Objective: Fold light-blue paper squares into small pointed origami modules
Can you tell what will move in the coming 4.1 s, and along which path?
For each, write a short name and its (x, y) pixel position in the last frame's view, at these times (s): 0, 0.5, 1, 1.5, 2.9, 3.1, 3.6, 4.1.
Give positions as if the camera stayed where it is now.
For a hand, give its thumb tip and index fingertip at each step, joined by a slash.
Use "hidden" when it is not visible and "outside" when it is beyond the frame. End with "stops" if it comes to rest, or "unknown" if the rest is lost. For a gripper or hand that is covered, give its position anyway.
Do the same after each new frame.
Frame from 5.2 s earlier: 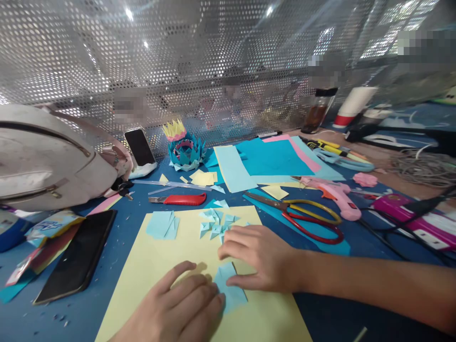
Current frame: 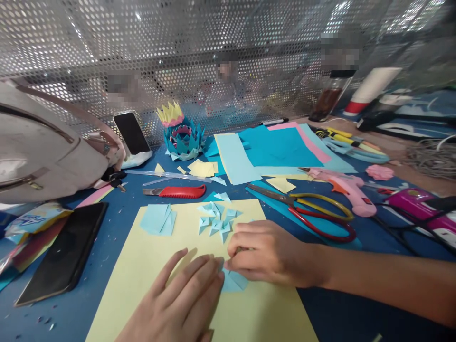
left hand: (213, 309)/(223, 276) (211, 313)/(224, 278) (213, 312)/(227, 278) (208, 315)/(224, 283) (224, 332)/(229, 290) (228, 331)/(232, 290) (209, 308)/(227, 288) (221, 325)/(235, 301)
right hand: (232, 268)/(231, 269) (233, 267)/(232, 268) (239, 272)/(248, 268) (245, 288)/(245, 269) (233, 286)/(227, 254) (231, 304)/(226, 259) (231, 289)/(228, 261) (232, 285)/(223, 258)

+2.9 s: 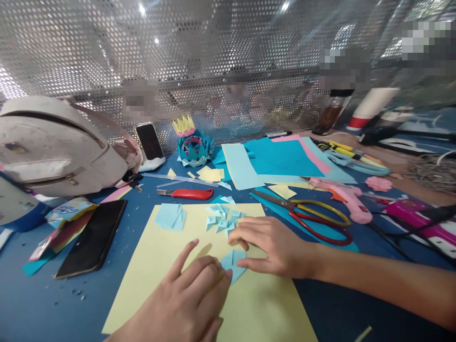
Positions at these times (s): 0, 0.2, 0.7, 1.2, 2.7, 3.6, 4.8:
light-blue folded paper square: (234, 265) (236, 266) (234, 262) (234, 264) (240, 270) (240, 274) (243, 274)
left hand: (228, 309)/(233, 276) (232, 309)/(236, 277) (216, 289)/(231, 275) (226, 305)/(239, 286) (228, 305)/(242, 287) (225, 305)/(235, 270) (227, 305)/(239, 272)
right hand: (237, 268)/(232, 247) (235, 283)/(231, 252) (236, 273)/(233, 253) (236, 272)/(228, 250) (236, 255)/(233, 256) (244, 271)/(242, 274) (258, 281)/(246, 272)

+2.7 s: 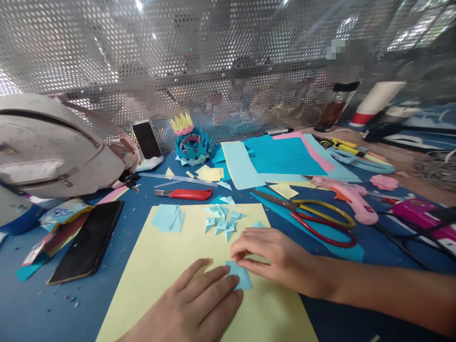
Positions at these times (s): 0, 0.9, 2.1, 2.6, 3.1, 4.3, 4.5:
left hand: (228, 314)/(242, 293) (224, 313)/(234, 276) (226, 313)/(239, 277) (230, 315)/(240, 276) (231, 312)/(244, 298) (217, 299)/(238, 276) (212, 298)/(236, 285)
right hand: (236, 260)/(232, 261) (244, 277)/(242, 280) (259, 289)/(246, 278) (250, 273)/(261, 280) (238, 299)/(237, 265) (242, 279)/(250, 277) (246, 281)/(243, 277)

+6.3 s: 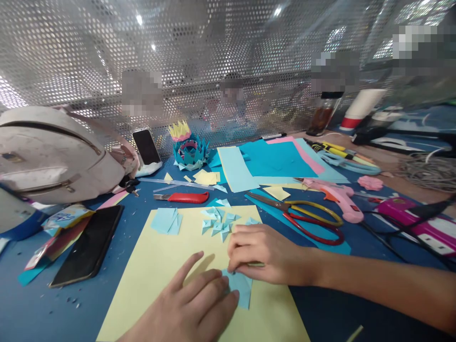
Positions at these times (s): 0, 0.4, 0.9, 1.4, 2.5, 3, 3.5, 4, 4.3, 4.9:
left hand: (227, 307)/(236, 294) (221, 302)/(232, 289) (221, 308)/(234, 289) (220, 305)/(232, 287) stops
right hand: (233, 267)/(231, 274) (233, 271)/(238, 272) (236, 259)/(242, 265) (233, 267)/(234, 259) (237, 267)/(243, 268) (238, 263)/(242, 268) (239, 266)/(248, 270) (237, 265)/(248, 268) (237, 265)/(250, 268) (240, 264)/(250, 272)

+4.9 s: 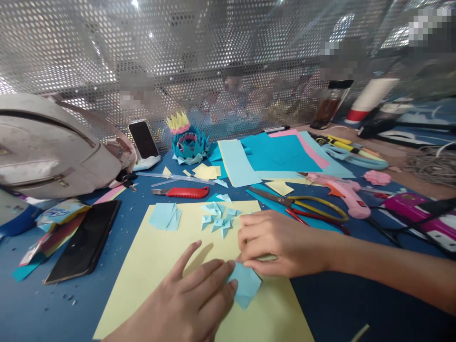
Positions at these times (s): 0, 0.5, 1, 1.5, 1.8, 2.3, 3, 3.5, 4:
left hand: (221, 303)/(235, 285) (223, 308)/(235, 287) outside/(236, 287) (237, 341)/(233, 286) (236, 335)/(230, 286) (236, 339)/(230, 286) outside/(230, 289) stops
right hand: (242, 262)/(252, 269) (240, 259)/(253, 263) (238, 264)/(242, 260) (231, 261)/(234, 264) (231, 261)/(237, 264) (234, 264)/(244, 269) (247, 275)/(261, 284) (242, 264)/(245, 265) (245, 258)/(248, 265)

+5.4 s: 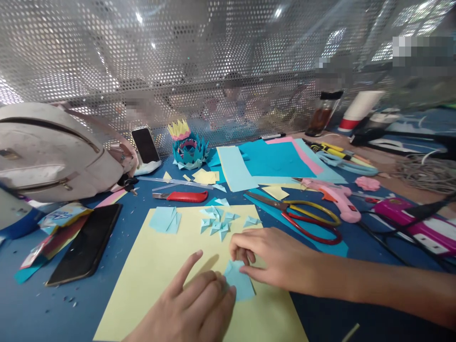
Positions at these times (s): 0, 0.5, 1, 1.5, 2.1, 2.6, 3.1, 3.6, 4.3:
light-blue folded paper square: (239, 280) (239, 277) (234, 273) (232, 265) (236, 283) (236, 287) stops
left hand: (237, 334)/(234, 290) (237, 339)/(233, 276) (223, 305)/(226, 268) (216, 303)/(224, 262) (217, 304)/(232, 279) (221, 308)/(233, 283) (222, 309)/(231, 283) (222, 310)/(230, 282) (221, 306)/(230, 279)
right hand: (244, 268)/(236, 261) (234, 254)/(237, 258) (239, 261)/(231, 255) (231, 256)/(233, 252) (227, 261)/(235, 261) (233, 264)/(237, 262) (231, 266)/(236, 260) (236, 268)/(237, 260) (231, 265)/(240, 270)

